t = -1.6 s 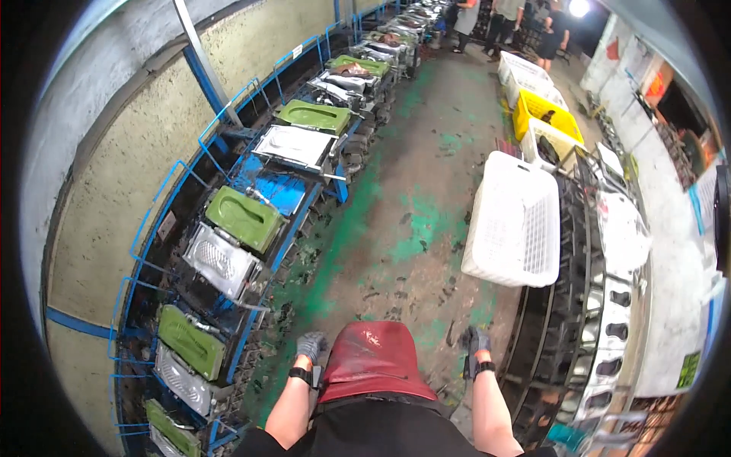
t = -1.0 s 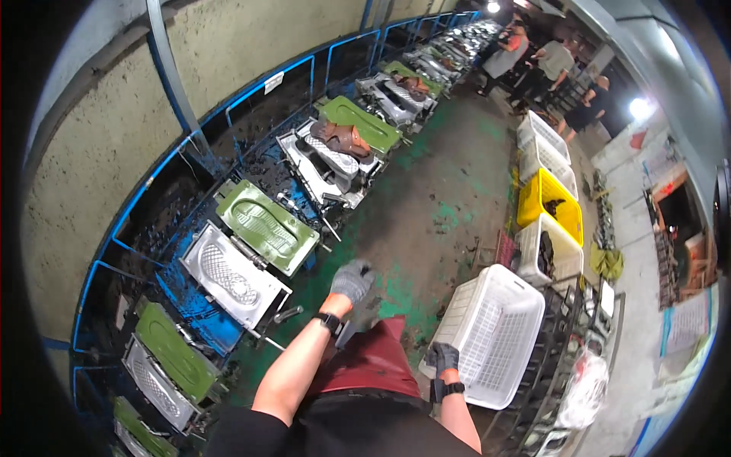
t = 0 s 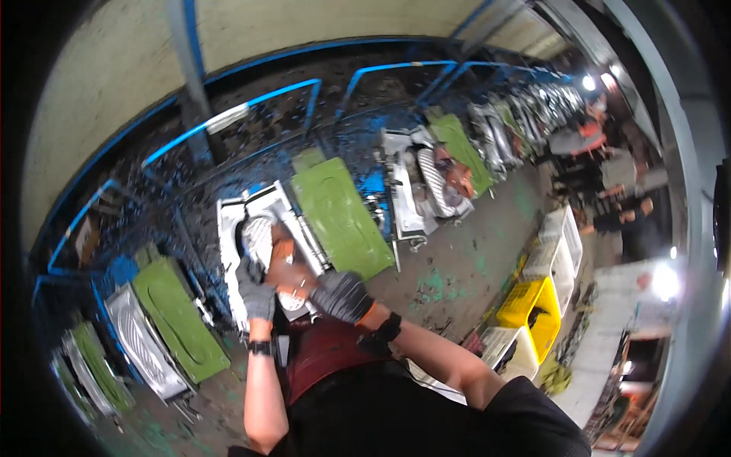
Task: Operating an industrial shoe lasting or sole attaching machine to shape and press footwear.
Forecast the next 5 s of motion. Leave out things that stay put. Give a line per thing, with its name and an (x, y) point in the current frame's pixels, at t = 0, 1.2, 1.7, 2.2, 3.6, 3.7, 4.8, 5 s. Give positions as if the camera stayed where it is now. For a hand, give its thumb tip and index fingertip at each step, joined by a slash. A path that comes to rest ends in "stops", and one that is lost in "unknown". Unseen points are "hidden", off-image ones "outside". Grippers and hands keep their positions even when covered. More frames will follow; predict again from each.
brown sandal upper with black insole: (288, 268) (285, 278) (286, 243) (285, 248) (281, 248) (279, 248) (288, 254) (288, 254)
silver hinged shoe mold: (260, 254) (260, 254) (260, 254) (260, 254) (284, 255) (282, 255) (288, 258) (291, 255)
left hand: (277, 272)/(249, 255) (275, 271)/(264, 269) (266, 235)/(261, 236) (304, 275)/(286, 258) (307, 249)/(278, 220) (308, 249)/(279, 219) (251, 285)/(249, 277) (270, 291)/(266, 291)
right hand: (314, 289)/(320, 286) (297, 267)/(306, 264) (301, 254)/(309, 252) (269, 249)/(267, 247) (303, 320)/(295, 306) (303, 320)/(296, 305) (333, 338)/(323, 319) (340, 332)/(330, 316)

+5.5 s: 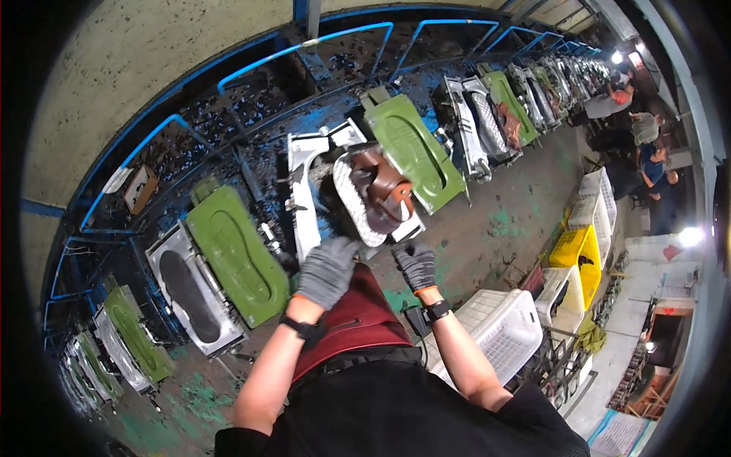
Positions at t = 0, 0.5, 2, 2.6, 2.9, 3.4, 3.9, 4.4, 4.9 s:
brown sandal upper with black insole: (380, 189) (375, 182) (361, 216) (354, 194) (364, 181) (361, 188) (361, 186) stops
left hand: (356, 263)/(355, 246) (303, 196)/(300, 187) (334, 208)/(331, 206) (345, 218)/(330, 211) (371, 218)/(354, 204) (371, 262)/(361, 253) (354, 177)/(340, 162) (371, 184)/(352, 157) (378, 176)/(350, 149)
right hand: (390, 250)/(396, 250) (385, 203)/(386, 205) (359, 207)/(367, 204) (366, 199)/(361, 192) (333, 199)/(325, 198) (356, 202)/(334, 191) (387, 272)/(379, 224) (399, 276)/(379, 228) (403, 272)/(383, 232)

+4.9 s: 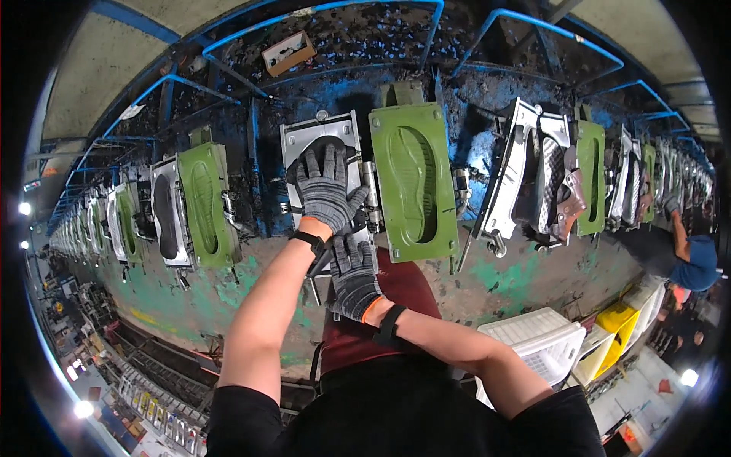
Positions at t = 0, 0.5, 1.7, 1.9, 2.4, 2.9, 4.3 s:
brown sandal upper with black insole: (326, 194) (333, 195) (316, 180) stops
brown sandal upper with black insole: (569, 203) (569, 203) (569, 203) (569, 203) (568, 186) (542, 153) (536, 163)
left hand: (362, 191)/(340, 148) (366, 188)/(346, 149) (414, 239)/(410, 222) (543, 243)/(554, 235) (553, 197)/(544, 189) (538, 210)/(538, 192) (534, 207)/(524, 197)
right hand: (331, 300)/(336, 251) (333, 298)/(344, 257) (440, 266)/(446, 265) (560, 239)/(558, 239) (566, 218)/(570, 219) (534, 191)/(533, 185) (540, 171)/(533, 163)

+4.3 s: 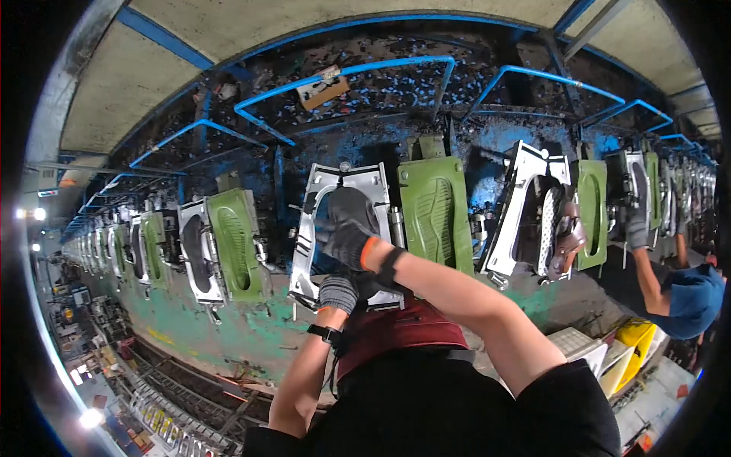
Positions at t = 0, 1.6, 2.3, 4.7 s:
brown sandal upper with black insole: (352, 228) (332, 256) stops
brown sandal upper with black insole: (568, 234) (568, 234) (568, 234) (470, 222)
silver hinged shoe mold: (345, 236) (337, 252) (343, 254) (356, 251)
left hand: (353, 275)/(346, 265) (365, 251)/(340, 221) (282, 233)/(287, 229) (489, 249)/(482, 235)
right hand: (329, 245)/(318, 240) (352, 343)/(355, 319) (381, 336)/(364, 320) (466, 260)/(459, 257)

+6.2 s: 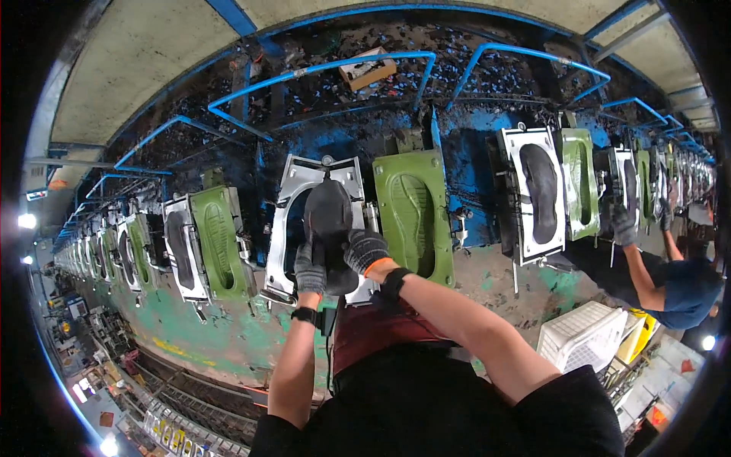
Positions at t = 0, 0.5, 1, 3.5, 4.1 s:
brown sandal upper with black insole: (329, 232) (331, 240) (324, 244) (336, 250) hidden
silver hinged shoe mold: (320, 228) (323, 230) (329, 246) (337, 257) hidden
left hand: (319, 247)/(311, 236) (297, 286)/(276, 259) (318, 268)/(311, 251) (360, 256)/(361, 232) (538, 290)/(532, 282)
right hand: (346, 244)/(350, 234) (325, 245)/(318, 238) (332, 261)/(328, 232) (402, 315)/(407, 298) (540, 352)/(535, 351)

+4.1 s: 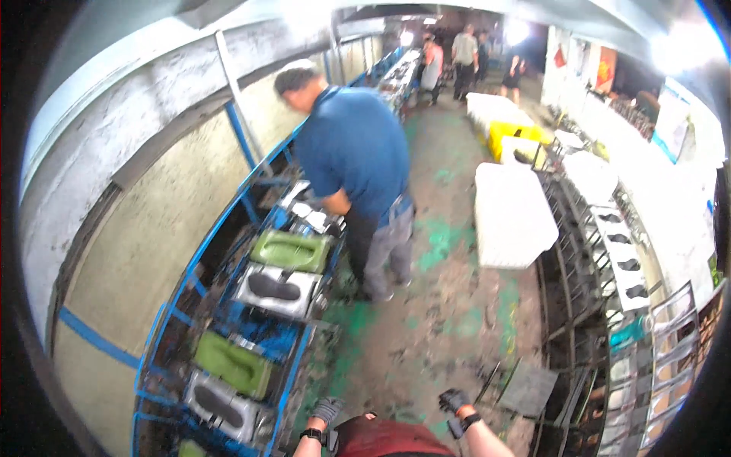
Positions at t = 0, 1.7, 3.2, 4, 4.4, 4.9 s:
left hand: (339, 402)/(335, 400) (393, 113)/(391, 115) (363, 118)/(364, 125) (363, 115)/(362, 121) (374, 114)/(368, 117) (388, 111)/(373, 115)
right hand: (439, 393)/(438, 398) (442, 135)/(443, 137) (367, 115)/(367, 115) (368, 113)/(368, 114) (364, 111)/(362, 113) (371, 110)/(362, 110)

